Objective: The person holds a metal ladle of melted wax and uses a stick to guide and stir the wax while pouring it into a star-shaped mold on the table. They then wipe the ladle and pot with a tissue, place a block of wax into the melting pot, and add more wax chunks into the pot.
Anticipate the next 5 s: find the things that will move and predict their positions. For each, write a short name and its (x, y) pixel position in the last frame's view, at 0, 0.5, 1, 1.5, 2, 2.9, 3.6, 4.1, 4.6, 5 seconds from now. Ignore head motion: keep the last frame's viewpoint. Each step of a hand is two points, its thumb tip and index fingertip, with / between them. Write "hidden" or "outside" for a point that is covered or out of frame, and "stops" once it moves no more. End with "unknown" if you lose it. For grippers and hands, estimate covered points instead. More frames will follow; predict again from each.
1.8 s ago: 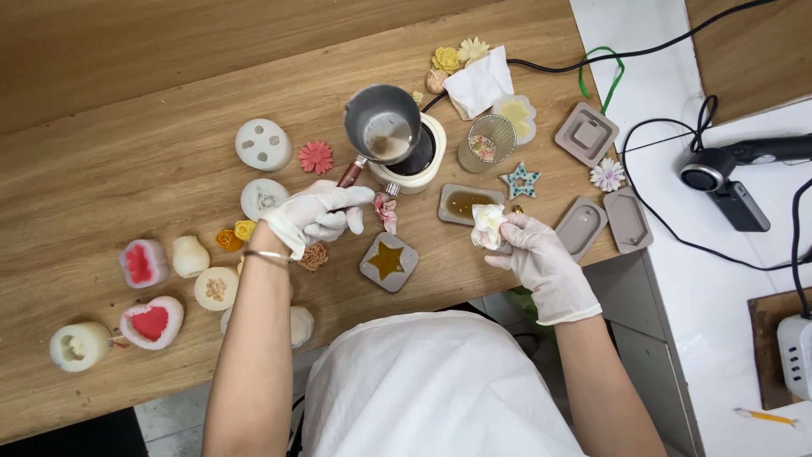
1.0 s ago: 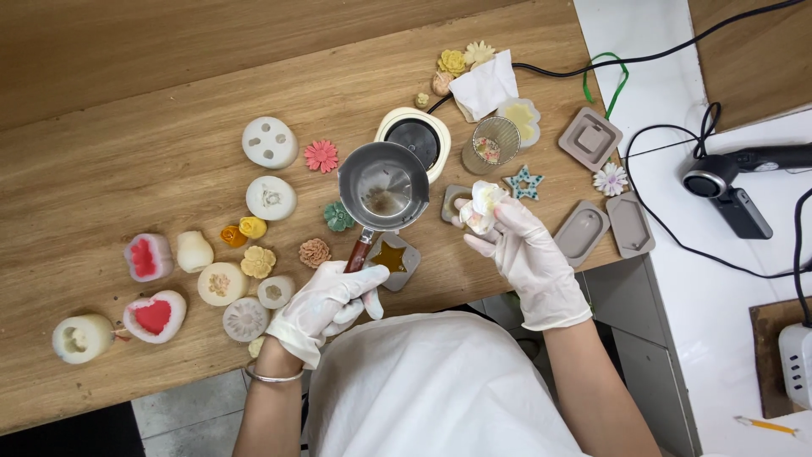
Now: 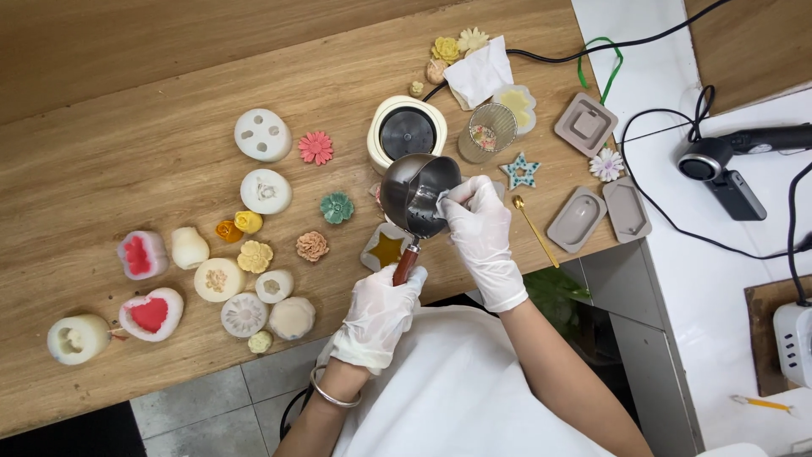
metal ladle with wooden handle: (417, 196) (409, 186) (380, 186) (369, 197) (367, 164) (400, 175) (399, 183) (345, 207) (338, 230) (369, 193)
small crumpled stained tissue: (445, 203) (445, 261) (501, 208) (400, 205) (477, 204) (447, 165) (405, 235) (543, 184) (551, 189) (551, 189)
white tissue sheet: (477, 72) (477, 72) (477, 72) (477, 72) (477, 72) (477, 72) (477, 72) (477, 72) (477, 74) (451, 77)
left hand: (423, 270)/(421, 291) (415, 259)/(416, 277) (362, 278)/(350, 310) (366, 295)/(346, 329) (379, 248)/(378, 288) (372, 266)/(350, 293) (376, 267)/(364, 293) (348, 288)/(341, 321) (357, 323)/(351, 343) (379, 293)/(373, 327)
right hand: (445, 199)/(453, 202) (449, 242)/(451, 248) (508, 208)/(511, 203) (407, 225)/(396, 210) (498, 207)/(491, 190) (454, 170)/(451, 164) (423, 228)/(424, 222) (553, 184)/(553, 180) (484, 78)/(497, 65) (472, 98)/(460, 84)

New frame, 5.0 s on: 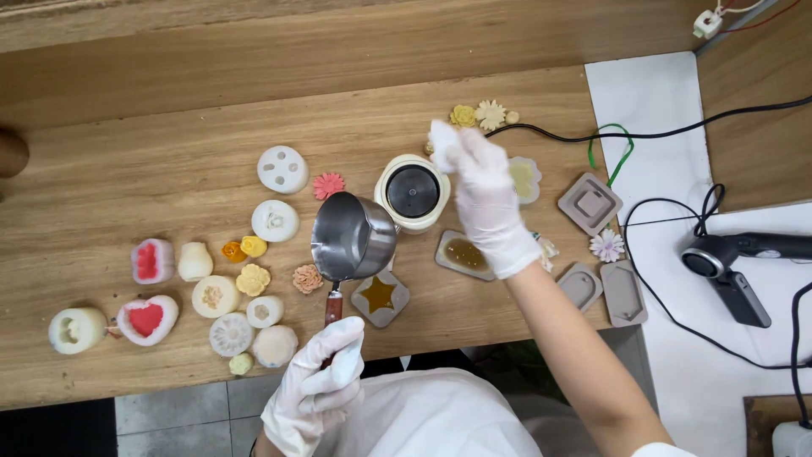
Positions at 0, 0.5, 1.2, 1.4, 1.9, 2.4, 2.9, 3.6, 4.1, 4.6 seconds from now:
metal ladle with wooden handle: (353, 237) (312, 262) (349, 249) (338, 243) (357, 251) (374, 258) (388, 240) (403, 247) (402, 201) (410, 199)
white tissue sheet: (444, 145) (392, 201) (371, 216) (353, 269) (368, 191) (406, 205) (354, 265) (465, 236) (385, 191) (398, 210)
left hand: (344, 332)/(331, 365) (306, 356)/(291, 387) (331, 340)/(304, 372) (331, 336)/(300, 367) (343, 346)/(304, 373) (322, 351)/(295, 380) (363, 345)/(327, 373) (390, 318)/(376, 351) (391, 244)/(382, 289) (389, 253)/(378, 289)
right hand: (464, 165)/(452, 151) (397, 205)/(402, 202) (387, 238)/(384, 204) (371, 282)/(371, 247) (399, 215)/(383, 179) (426, 242)/(413, 217) (370, 290)/(367, 268) (498, 229)/(497, 221) (407, 211)/(386, 194) (409, 226)/(399, 221)

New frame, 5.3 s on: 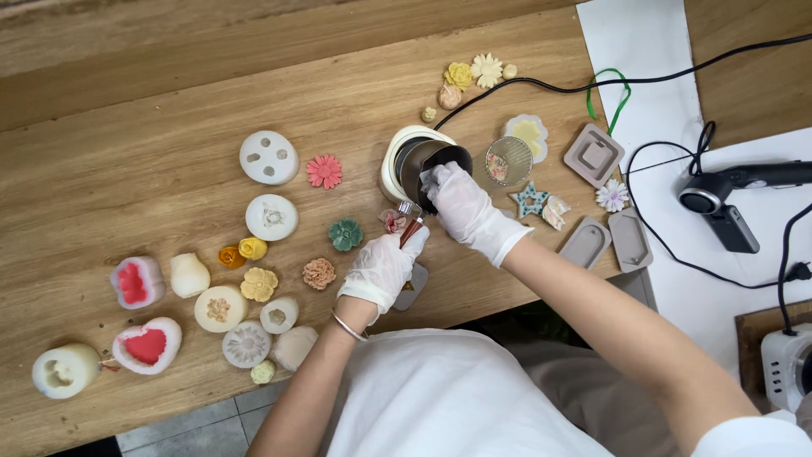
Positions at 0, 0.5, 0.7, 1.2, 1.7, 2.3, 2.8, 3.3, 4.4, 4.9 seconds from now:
white tissue sheet: (430, 182) (428, 188) (440, 191) (539, 246) (545, 252) (514, 245) (472, 198) (437, 181) hidden hidden
left hand: (424, 231)/(413, 258) (427, 233)/(417, 235) (428, 232)/(420, 244) (429, 228)/(418, 256) (430, 227)/(416, 258) (424, 216)/(418, 249) (424, 219)/(412, 255) (429, 226)/(414, 261) (425, 225)/(413, 259) (428, 223)/(419, 249)
right hand: (432, 197)/(430, 189) (427, 195)/(419, 185) (452, 203)/(436, 174) (557, 242)/(542, 229) (598, 245)/(535, 235) (521, 241)/(510, 226) (489, 200)/(479, 182) (441, 178)/(437, 159) (424, 167)/(419, 156) (446, 175)/(449, 168)

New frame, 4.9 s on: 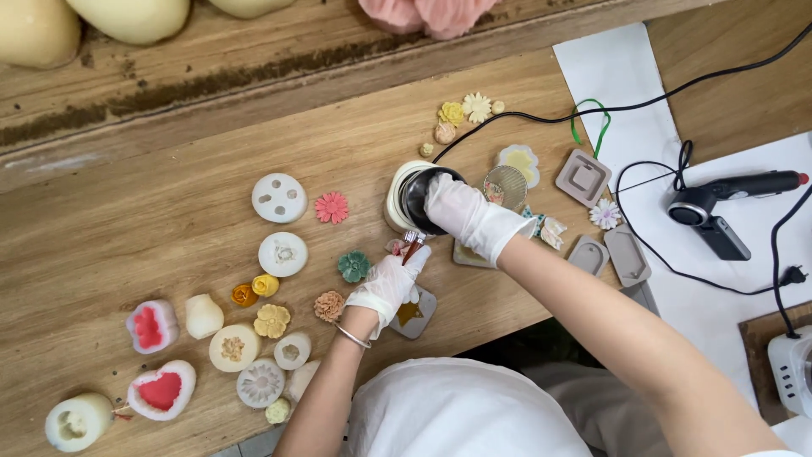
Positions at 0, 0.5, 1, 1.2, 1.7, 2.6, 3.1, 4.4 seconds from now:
metal ladle with wooden handle: (430, 199) (434, 201) (436, 199) (440, 203) (427, 193) (449, 198) stops
white tissue sheet: hidden hidden (433, 219) (446, 237) (499, 307) hidden hidden (642, 216)
left hand: (427, 249)/(419, 275) (425, 248)/(414, 261) (426, 250)/(411, 275) (427, 251)/(416, 273) (427, 241)/(423, 288) (348, 363)/(349, 363) (380, 397)/(370, 404) (428, 326)/(425, 317)
right hand: (439, 202)/(442, 195) (454, 220)/(444, 195) (434, 249)/(424, 221) (452, 253)/(443, 246) (499, 314)/(496, 308) (503, 322)/(507, 300) (509, 319)/(507, 305) (626, 228)/(641, 215)

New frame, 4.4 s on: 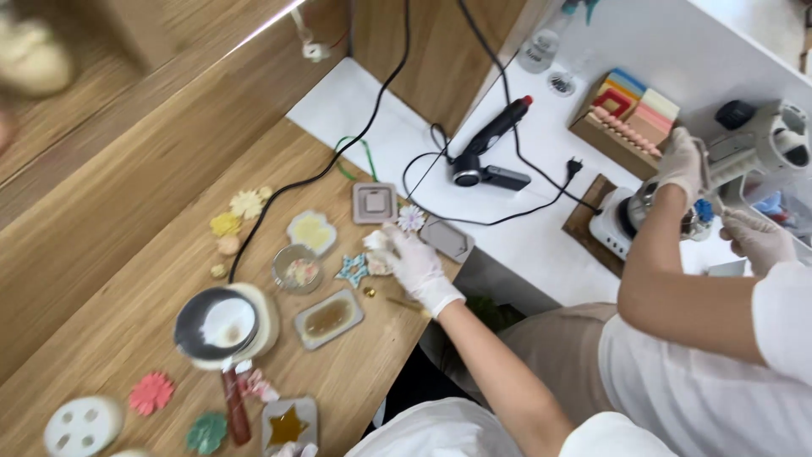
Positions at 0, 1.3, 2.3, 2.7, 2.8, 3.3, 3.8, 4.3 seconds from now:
white tissue sheet: (376, 241) hidden hidden hidden (352, 244) stops
pale yellow wax tablet: hidden hidden (626, 64) (571, 36) (504, 66) (382, 160) (365, 160) (320, 211)
tan wax tablet: hidden hidden (640, 54) (592, 17) (537, 39) (398, 140) (415, 121) (388, 170)
left hand: (343, 425)/(336, 418) (596, 133)/(614, 120) (539, 212)/(533, 200) (486, 133)/(467, 106) (498, 122)/(470, 80) (414, 167)/(368, 137) (355, 154)/(362, 148) (299, 208)/(321, 197)
right hand: (379, 254)/(385, 233) (588, 109)/(598, 94) (631, 62)/(634, 64) (581, 33)/(568, 33) (522, 59)/(513, 50) (404, 163)/(407, 159) (408, 129)/(388, 124) (393, 130)/(358, 178)

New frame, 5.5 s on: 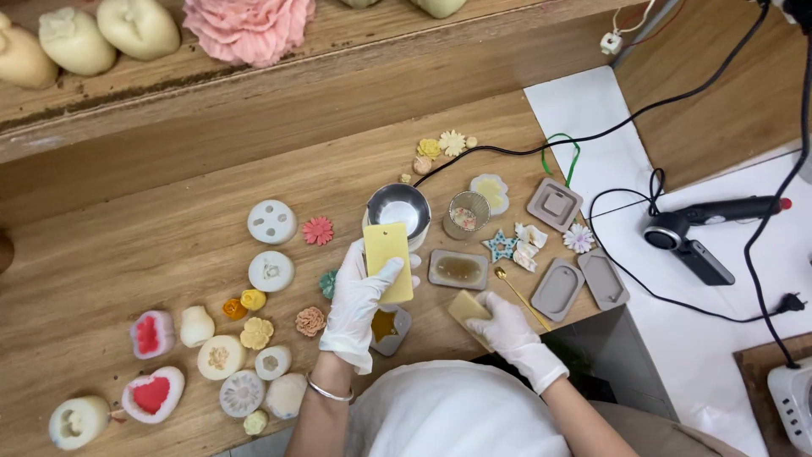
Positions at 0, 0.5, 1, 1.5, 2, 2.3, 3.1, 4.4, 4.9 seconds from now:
pale yellow wax tablet: (388, 261) (443, 333) (401, 310) (356, 286) (313, 354) (314, 359) (366, 251) (374, 245) (380, 212)
left hand: (398, 259)/(392, 238) (448, 345)/(443, 325) (394, 211)/(385, 195) (351, 267)/(363, 262) (307, 335)/(320, 324) (306, 340)/(318, 328) (382, 220)/(365, 216) (403, 218)/(368, 213) (372, 192)/(381, 193)
right hand: (470, 318)/(475, 302) (436, 306)/(439, 301) (385, 131)/(399, 152) (400, 190)/(399, 183) (413, 164)/(408, 157) (393, 189)/(387, 177) (404, 216)/(401, 207) (397, 204)/(386, 180) (372, 211)/(381, 197)

